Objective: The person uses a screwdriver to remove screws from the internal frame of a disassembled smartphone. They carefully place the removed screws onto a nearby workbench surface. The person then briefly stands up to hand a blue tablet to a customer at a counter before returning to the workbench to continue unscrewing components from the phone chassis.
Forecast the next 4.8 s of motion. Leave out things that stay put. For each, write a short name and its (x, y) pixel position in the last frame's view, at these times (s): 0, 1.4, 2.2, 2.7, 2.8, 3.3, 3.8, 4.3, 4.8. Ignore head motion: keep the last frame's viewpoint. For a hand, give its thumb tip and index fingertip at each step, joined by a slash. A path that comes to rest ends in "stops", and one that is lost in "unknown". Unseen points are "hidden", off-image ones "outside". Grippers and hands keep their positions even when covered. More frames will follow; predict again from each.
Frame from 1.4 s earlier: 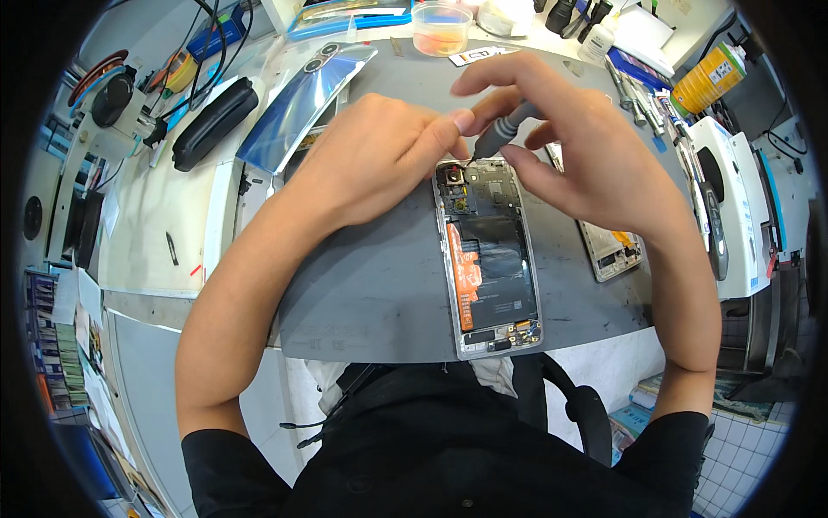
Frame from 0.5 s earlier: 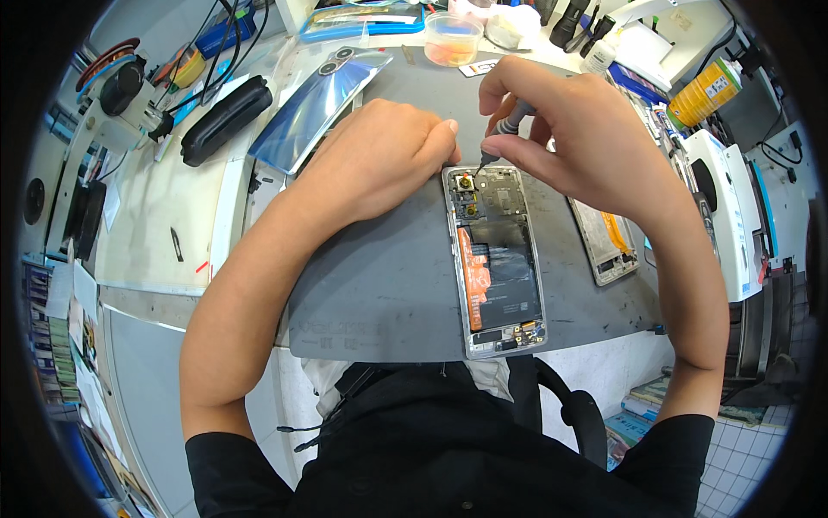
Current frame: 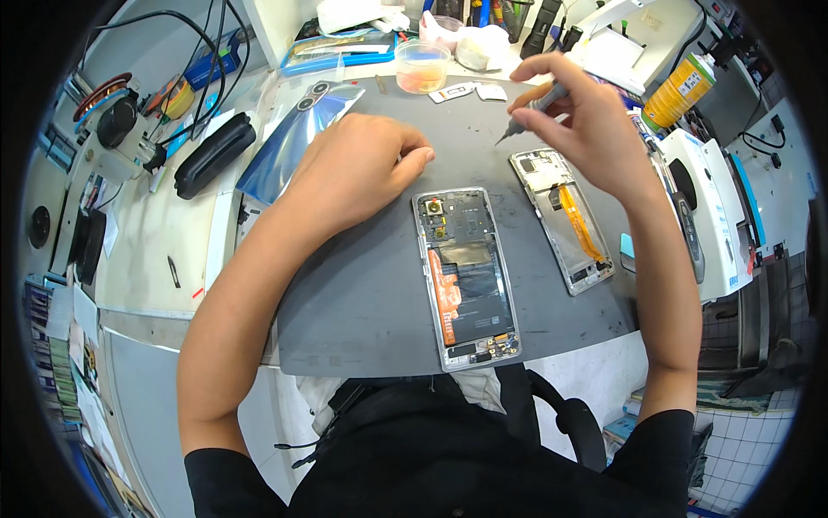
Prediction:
gray precision screwdriver: (538, 105) (537, 123) (541, 124) (525, 144) (521, 146) (505, 156) (497, 156) (554, 104) (579, 91)
left hand: (421, 151)/(416, 156) (417, 127)/(414, 125) (451, 163)/(444, 159) (453, 183)/(450, 177) (445, 182)/(454, 179) (433, 186)/(452, 183) (424, 177)/(435, 172) (429, 151)/(436, 146) (458, 124)/(453, 122)
right hand: (519, 114)/(518, 80) (514, 131)/(513, 88) (522, 133)/(524, 69) (510, 154)/(499, 101) (509, 157)/(496, 109) (494, 176)/(474, 128) (488, 182)/(485, 132) (532, 117)/(529, 71) (566, 90)/(572, 55)

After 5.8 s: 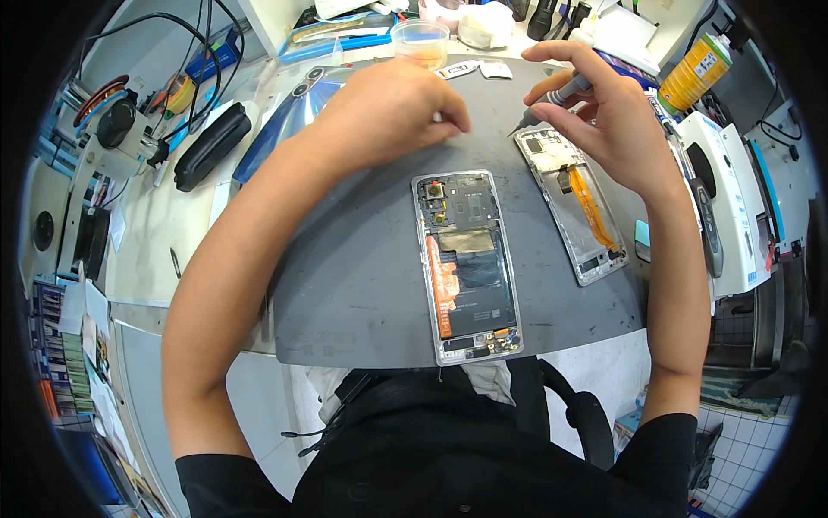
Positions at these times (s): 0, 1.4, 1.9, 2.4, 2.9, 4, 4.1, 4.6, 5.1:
gray precision screwdriver: (552, 100) (557, 103) (543, 104) (486, 101) (473, 116) (451, 164) (440, 175) (433, 182) (425, 189)
opened smartphone with orange-labeled battery: (467, 265) (467, 265) (467, 265) (467, 265) (467, 265) (467, 275) (468, 276) (468, 286) (463, 276)
left hand: (441, 127)/(450, 118) (469, 125)/(468, 117) (390, 128)/(380, 124) (406, 171)/(399, 160) (411, 178)/(398, 170) (409, 188)/(397, 210) (395, 189)/(392, 210) (454, 383)/(462, 363) (457, 369)/(481, 355)
right hand: (536, 107)/(526, 56) (543, 112)/(529, 57) (528, 119)/(511, 55) (465, 131)/(430, 30) (451, 149)/(410, 51) (467, 179)/(400, 138) (470, 190)/(389, 152) (392, 231)/(412, 166) (425, 216)/(408, 166)

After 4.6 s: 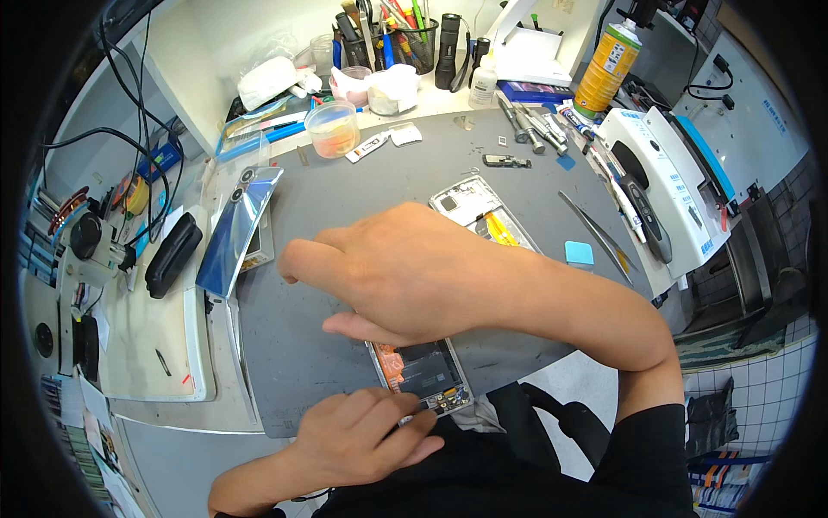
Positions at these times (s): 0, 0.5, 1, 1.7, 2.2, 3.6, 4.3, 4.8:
gray precision screwdriver: (354, 270) (350, 276) (354, 275) (498, 93) (400, 118) (451, 190) (485, 231) (480, 156)
opened smartphone with orange-labeled battery: (414, 344) (409, 335) (413, 335) (406, 316) (407, 318) (401, 319) stops
left hand: (421, 430)/(420, 412) (421, 417)/(438, 402) (431, 420)/(437, 401) (428, 407)/(423, 371) (418, 409)/(420, 385) (362, 234)/(373, 239) (358, 216)/(375, 225) (375, 227)/(387, 228)
right hand: (331, 317)/(333, 262) (356, 298)/(331, 261) (358, 291)/(328, 258) (489, 98)/(465, 76) (405, 116)/(395, 114) (378, 225)/(368, 219) (434, 221)/(463, 210) (478, 172)/(485, 97)

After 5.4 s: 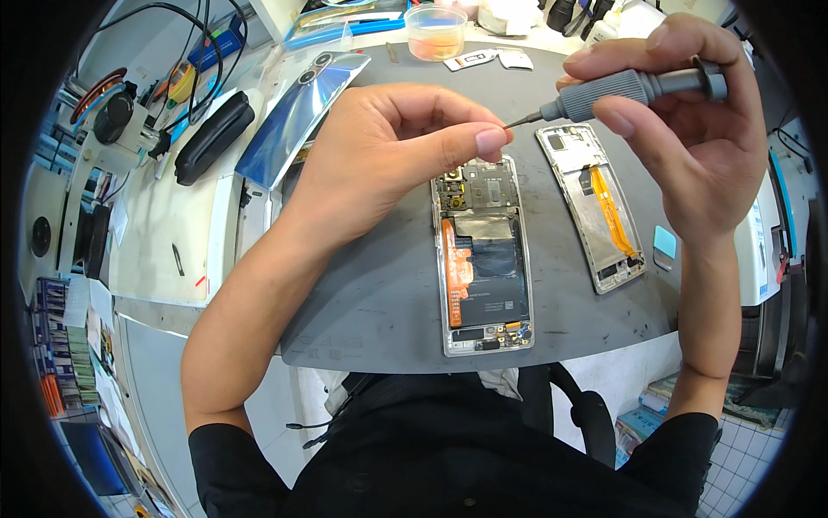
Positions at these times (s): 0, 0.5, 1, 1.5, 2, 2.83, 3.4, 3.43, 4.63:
gray precision screwdriver: (624, 92) (615, 99) (533, 119) (515, 128) (492, 131) (514, 99) (631, 105) (630, 107) (683, 202)
small black speaker cover module: hidden hidden hidden hidden hidden hidden (606, 121) (606, 120) (628, 188)
left hand: (499, 139)/(497, 145) (495, 148)/(491, 146) (452, 170)/(453, 167) (438, 171)/(448, 168) (400, 139)/(418, 138) (398, 139)/(410, 132) (402, 149)/(410, 139) (402, 150)/(410, 141) (397, 257)/(412, 239)
right hand: (616, 110)/(645, 32) (607, 115)/(630, 35) (509, 145)/(515, 88) (497, 155)/(492, 105) (508, 164)/(481, 110) (518, 109)/(489, 54) (619, 119)/(620, 102) (618, 124)/(620, 106) (641, 196)/(645, 187)

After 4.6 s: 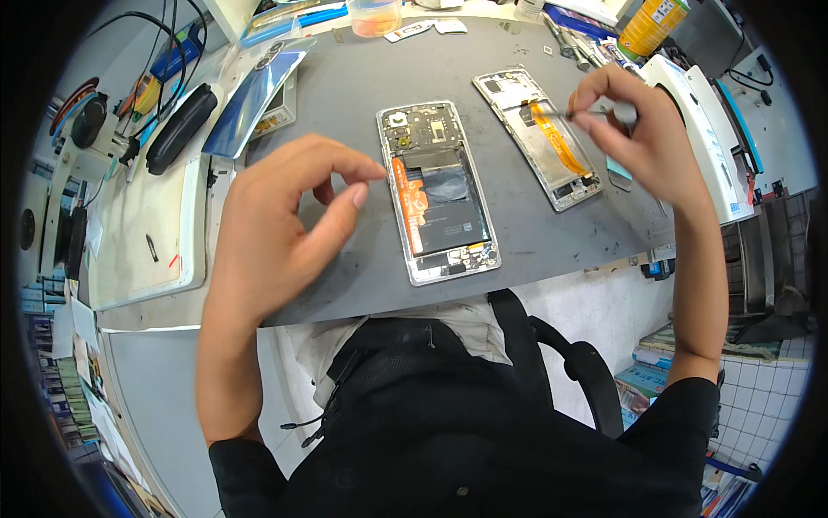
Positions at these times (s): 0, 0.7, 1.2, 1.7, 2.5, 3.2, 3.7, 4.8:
gray precision screwdriver: (624, 114) (529, 265) (524, 276) (517, 277) (520, 299) (535, 321) (545, 336) hidden
small black speaker cover module: (569, 115) (444, 260) (442, 262) (444, 267) (443, 268) (446, 269) (454, 269) (459, 273)
left hand: (350, 194)/(363, 175) (394, 263)/(403, 247) (402, 267)/(408, 255) (402, 269)/(404, 258) (410, 289)/(411, 267) (414, 291)/(411, 266) (408, 292)/(405, 271) (410, 304)/(450, 264)
right hand: (581, 116)/(583, 107) (479, 273)/(485, 261) (482, 268)/(467, 255) (481, 270)/(462, 253) (486, 277)/(463, 260) (504, 292)/(468, 262) (532, 297)/(500, 254) (507, 294)/(481, 255)

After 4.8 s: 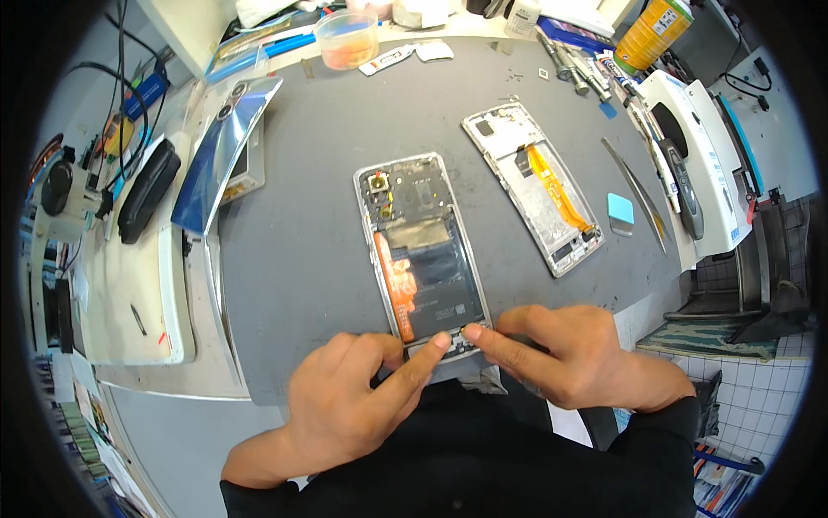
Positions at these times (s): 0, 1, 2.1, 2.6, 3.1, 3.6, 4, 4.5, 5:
opened smartphone with orange-labeled battery: (420, 255) (394, 267) hidden hidden hidden hidden hidden (437, 325) (437, 325)
small black speaker cover module: (453, 344) (435, 294) hidden hidden hidden hidden hidden hidden hidden
left hand: (405, 372)/(443, 340) (421, 330)/(422, 311) unknown
right hand: (502, 357)/(475, 328) (488, 316)/(460, 290) (427, 502)/(412, 498) (410, 477)/(397, 474) (412, 467)/(400, 465) (420, 455)/(407, 452) (420, 483)/(400, 482) outside outside

